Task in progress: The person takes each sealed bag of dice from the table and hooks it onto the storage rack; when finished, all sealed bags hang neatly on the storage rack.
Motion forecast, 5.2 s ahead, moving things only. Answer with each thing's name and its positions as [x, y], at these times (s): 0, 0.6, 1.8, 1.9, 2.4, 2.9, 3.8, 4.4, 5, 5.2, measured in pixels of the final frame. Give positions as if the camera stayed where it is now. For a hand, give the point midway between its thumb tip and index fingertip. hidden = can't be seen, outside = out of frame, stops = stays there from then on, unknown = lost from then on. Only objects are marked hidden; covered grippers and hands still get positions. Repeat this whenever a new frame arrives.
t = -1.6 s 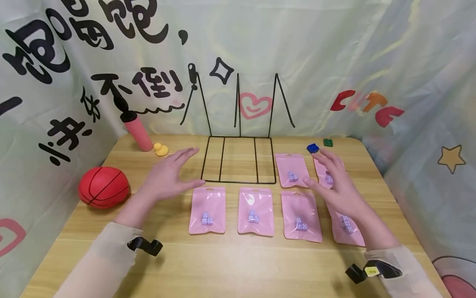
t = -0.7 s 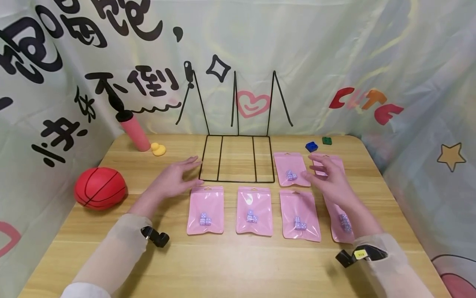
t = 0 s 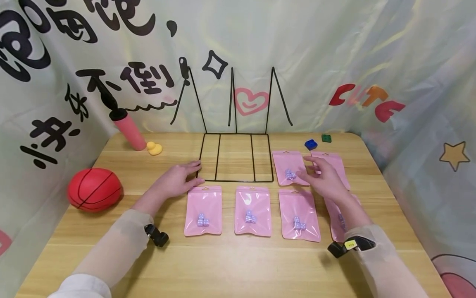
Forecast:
pink sealed bag of dice: [290, 168] [289, 168] [291, 163] [292, 162] [296, 156] [291, 156] [289, 143] [281, 130] [276, 112] [276, 111]
right hand: [305, 165] [301, 168] [308, 166] [310, 166] [311, 165] [305, 167] [301, 154] [292, 141] [287, 122] [287, 121]

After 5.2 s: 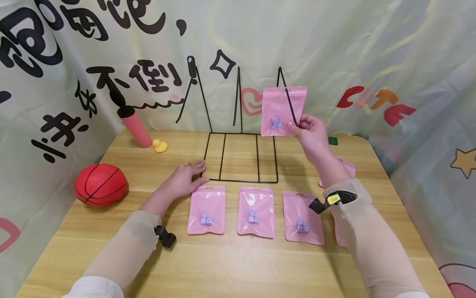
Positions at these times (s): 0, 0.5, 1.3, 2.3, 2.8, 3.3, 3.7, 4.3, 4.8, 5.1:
pink sealed bag of dice: [345, 172] [345, 172] [345, 172] [337, 175] [335, 176] [332, 173] [333, 171] [334, 169] [328, 166] [322, 165]
right hand: [294, 122] [298, 126] [331, 157] [356, 178] [354, 178] [351, 176] [352, 175] [349, 174] [343, 172] [337, 171]

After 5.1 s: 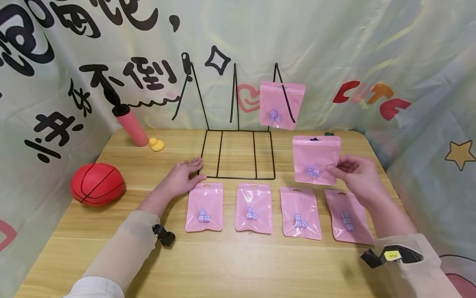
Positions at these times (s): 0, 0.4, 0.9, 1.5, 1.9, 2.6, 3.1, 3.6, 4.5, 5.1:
pink sealed bag of dice: [316, 160] [305, 159] [296, 151] [289, 142] [287, 134] [285, 125] [285, 123] [285, 120] stops
right hand: [333, 167] [323, 166] [311, 159] [304, 150] [301, 142] [297, 132] [297, 129] [304, 129] [341, 179] [363, 203]

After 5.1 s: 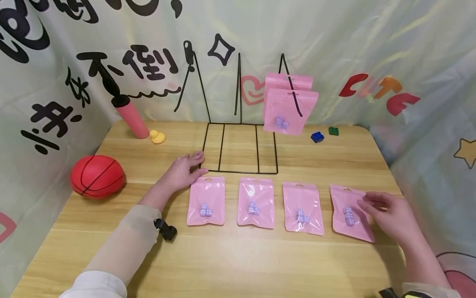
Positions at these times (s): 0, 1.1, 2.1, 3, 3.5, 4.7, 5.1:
pink sealed bag of dice: [351, 214] [350, 211] [340, 182] [295, 158] [274, 147] [237, 139] [237, 130]
right hand: [367, 200] [367, 205] [359, 181] [314, 158] [294, 150] [258, 140] [258, 132]

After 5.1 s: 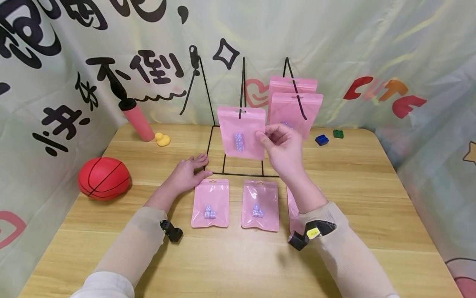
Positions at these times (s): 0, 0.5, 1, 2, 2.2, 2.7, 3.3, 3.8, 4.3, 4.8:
pink sealed bag of dice: [242, 132] [243, 119] [243, 107] [247, 103] stops
pink sealed bag of dice: [295, 214] [295, 214] [295, 214] [295, 214] [295, 214] [295, 214] [295, 214] [295, 214] [307, 210] [316, 204]
right hand: [262, 134] [261, 120] [258, 109] [267, 124] [272, 136] [298, 164] [326, 187] [328, 204] [328, 209] [336, 203]

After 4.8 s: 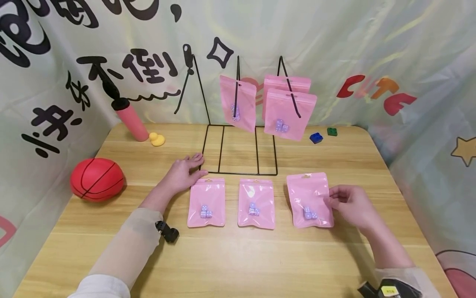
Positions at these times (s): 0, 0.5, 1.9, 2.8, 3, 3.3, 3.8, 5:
pink sealed bag of dice: [309, 200] [308, 185] [255, 154] [236, 134] [236, 131] [237, 124] [237, 119] [237, 117]
right hand: [330, 200] [329, 187] [276, 158] [256, 140] [256, 136] [255, 130] [254, 125] [262, 143]

